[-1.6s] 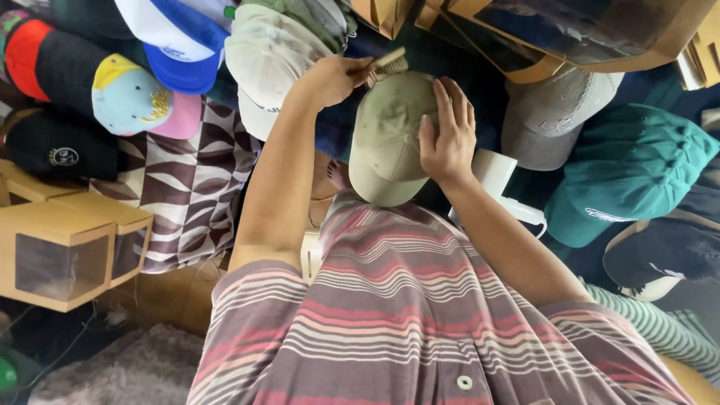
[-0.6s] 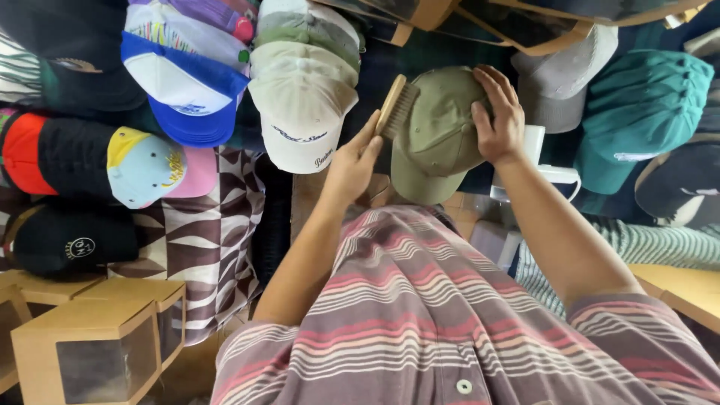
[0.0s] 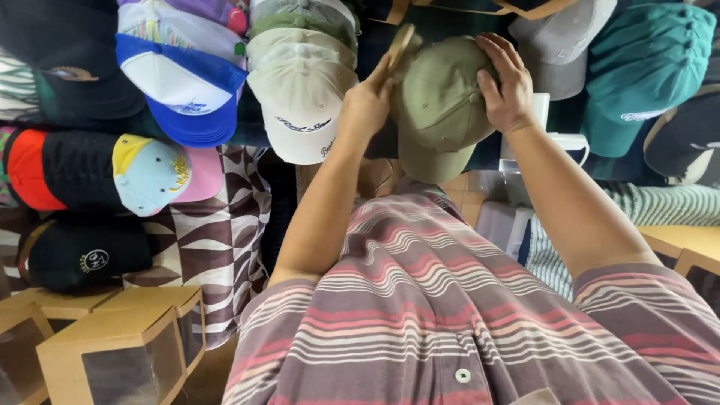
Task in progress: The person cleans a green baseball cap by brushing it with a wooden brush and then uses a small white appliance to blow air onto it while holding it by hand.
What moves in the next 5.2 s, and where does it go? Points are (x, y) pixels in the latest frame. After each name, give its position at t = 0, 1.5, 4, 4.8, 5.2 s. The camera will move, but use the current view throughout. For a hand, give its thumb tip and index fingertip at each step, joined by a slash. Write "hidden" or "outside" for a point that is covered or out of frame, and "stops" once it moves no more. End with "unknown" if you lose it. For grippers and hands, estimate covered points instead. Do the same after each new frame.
wooden brush: (397, 54) (391, 70) (444, 177) (427, 206) (411, 106)
left hand: (396, 83)/(393, 55) (388, 95)/(377, 70) (456, 200)/(435, 188) (442, 221)/(421, 208) (432, 134)/(405, 118)
right hand: (484, 71)/(479, 40) (438, 76)/(426, 50) unknown

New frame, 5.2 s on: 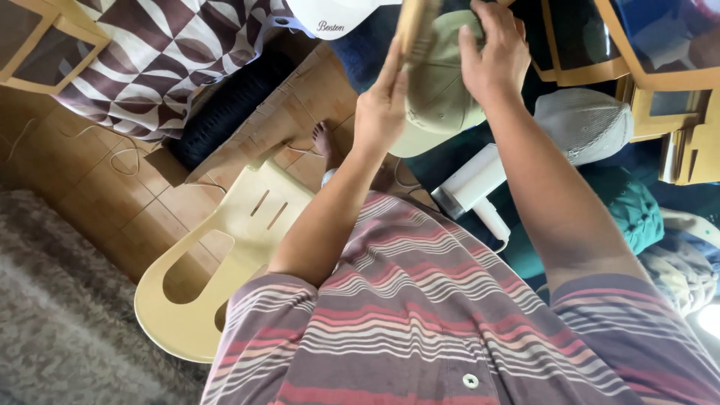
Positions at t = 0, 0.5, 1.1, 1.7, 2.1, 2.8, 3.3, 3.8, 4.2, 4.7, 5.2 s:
green baseball cap: (439, 84) (441, 78) (446, 73) (446, 77) (442, 107) (440, 95) (448, 86) stops
wooden brush: (412, 34) (440, 77) outside (413, 28) (456, 12) (499, 33) (457, 123) (386, 147) (450, 160) (474, 178) (465, 163)
white handheld steamer: (470, 182) (470, 182) (470, 182) (470, 182) (470, 182) (470, 182) (470, 182) (470, 182) (466, 184) (533, 255) (517, 219)
left hand: (405, 77)/(399, 44) (390, 94)/(419, 67) (411, 35)/(440, 8) (396, 34)/(403, 23) (410, 24)/(436, 1) (460, 43)/(498, 43) (404, 107)/(453, 126) (360, 154)/(383, 145) (439, 179)/(428, 173) (463, 197)/(456, 185) (443, 186)/(448, 180)
right hand: (475, 24)/(476, 2) (531, 14)/outside (547, 21)/outside (515, 66)/(516, 52) (418, 152)/(441, 152) (480, 127)/(491, 116) (520, 107)/(522, 95) (490, 199)/(501, 178) (450, 211)/(465, 206) (486, 259)/(484, 269) (482, 230)/(479, 244)

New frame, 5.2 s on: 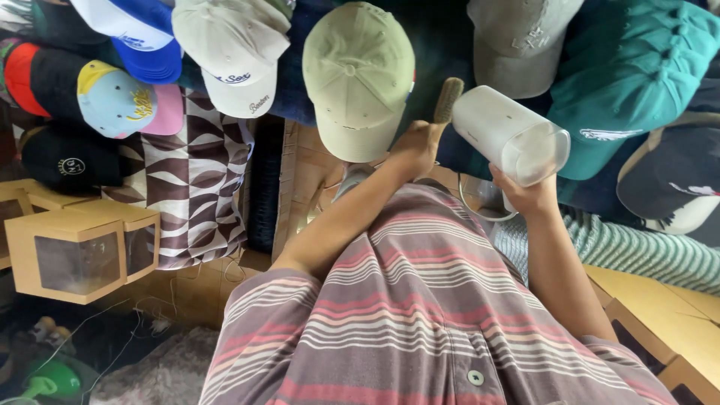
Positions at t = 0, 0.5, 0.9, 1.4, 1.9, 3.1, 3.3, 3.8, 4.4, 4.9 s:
green baseball cap: (358, 79) (361, 76) (360, 74) (363, 89) (359, 75) (364, 78) (357, 75) (362, 76) (350, 77) (356, 99)
wooden brush: (443, 110) (433, 136) stops
white handheld steamer: (509, 135) (430, 77) (422, 50) outside outside (372, 112) (366, 72) (351, 51) (319, 11) (224, 13)
left hand: (436, 145)/(440, 135) (347, 59)/(334, 26) (353, 68)/(338, 21) (359, 85)/(333, 9) (342, 79)/(325, 17) (357, 82)/(364, 56) (358, 83)/(362, 56) (364, 90)/(370, 60) (351, 114)/(330, 60) (322, 126)/(319, 88)
right hand: (488, 165)/(496, 179) (430, 122)/(438, 122) (433, 102)/(449, 84) (392, 50)/(404, 32) (408, 51)/(416, 53) (397, 149)/(396, 160) (392, 118)/(405, 116) (389, 104)/(394, 113) (386, 62)/(397, 72) (302, 60)/(311, 18)

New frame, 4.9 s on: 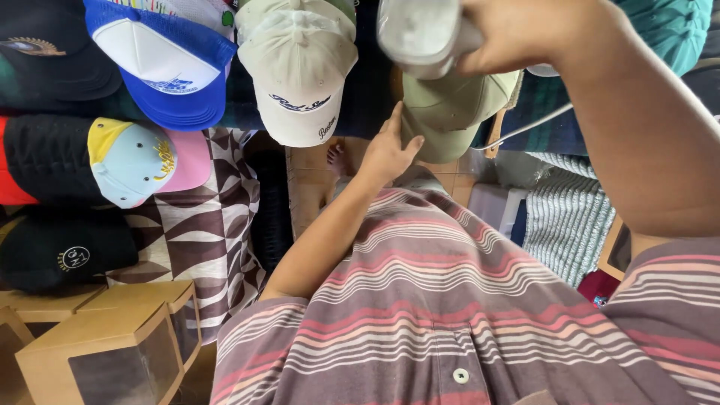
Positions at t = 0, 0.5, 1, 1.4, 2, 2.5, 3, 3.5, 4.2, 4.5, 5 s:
green baseball cap: (452, 104) (449, 104) (449, 104) (449, 104) (449, 104) (449, 104) (476, 83) (502, 71) (508, 70) (509, 73) (518, 72)
white handheld steamer: (421, 34) (343, 58) (350, 94) (355, 104) (418, 24) (552, 16) outside (556, 21) (553, 30) (560, 17) (565, 45)
left hand: (420, 137)/(398, 101) (414, 151)/(394, 118) (413, 148)/(402, 119) (406, 151)/(402, 125) (400, 147)/(399, 127) (393, 120)/(388, 96) (478, 39)/(461, 12) (486, 34)/(478, 5) (479, 36)/(476, 7) (479, 38)/(475, 8) (520, 77)/(522, 44)
right hand: (457, 72)/(448, 28) (388, 80)/(403, 48) (394, 99)/(397, 68) (401, 111)/(398, 77) (476, 91)/(472, 31) (574, 79)/(590, 32) (584, 57)/(593, 20) (579, 59)/(550, 69) (580, 68)/(550, 76) (581, 59)/(549, 63) (579, 89)/(552, 94)

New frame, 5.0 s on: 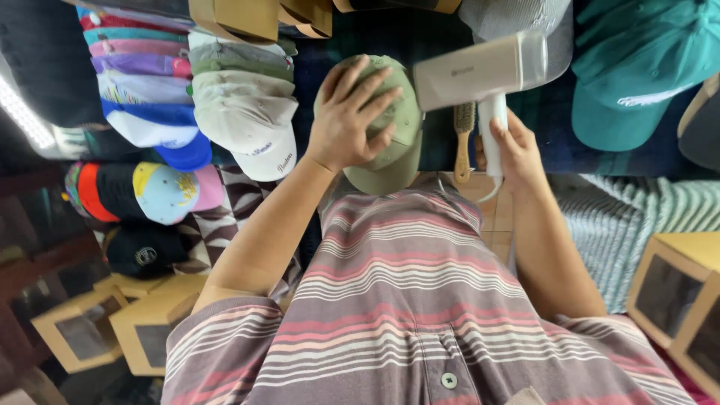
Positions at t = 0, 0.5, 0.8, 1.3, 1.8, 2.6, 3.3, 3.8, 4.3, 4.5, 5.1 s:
green baseball cap: (385, 121) (372, 123) (375, 122) (378, 129) (377, 129) (379, 127) hidden hidden hidden (380, 142) (376, 139)
white handheld steamer: (479, 71) (478, 136) (473, 141) (471, 139) (457, 155) (398, 188) (373, 203) (310, 179) (352, 201) (326, 188) (379, 206)
left hand: (395, 124)/(400, 88) (395, 122)/(406, 81) (394, 129)/(413, 89) (389, 127)/(406, 89) (387, 124)/(404, 89) (372, 102)/(396, 92) unknown
right hand: (493, 121)/(483, 121) (465, 173)/(462, 171) (456, 176)/(462, 165) (438, 185)/(451, 161) (425, 183)/(430, 177) (387, 205)/(393, 205) (344, 216)/(350, 217) (328, 202)/(327, 192) (339, 224)/(351, 224) (325, 209)/(336, 205) (363, 223)/(372, 216)

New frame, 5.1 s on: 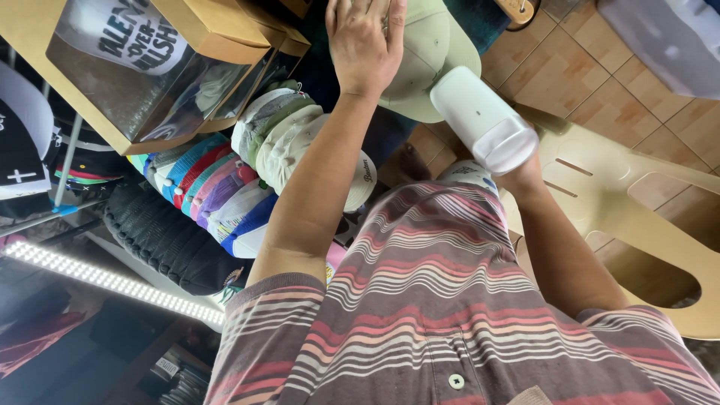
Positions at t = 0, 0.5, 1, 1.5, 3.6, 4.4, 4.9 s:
green baseball cap: (422, 52) (415, 56) (417, 33) (419, 25) hidden (420, 28) (412, 26)
white handheld steamer: (483, 119) (511, 84) (520, 11) outside (484, 127) (504, 11) (488, 88)
right hand: (484, 147)/(486, 136) (496, 117)/(505, 100) (511, 67)/(509, 65) (509, 29)/(510, 21) (473, 159)/(488, 134) (511, 62)/(517, 62) (514, 85)/(530, 75)

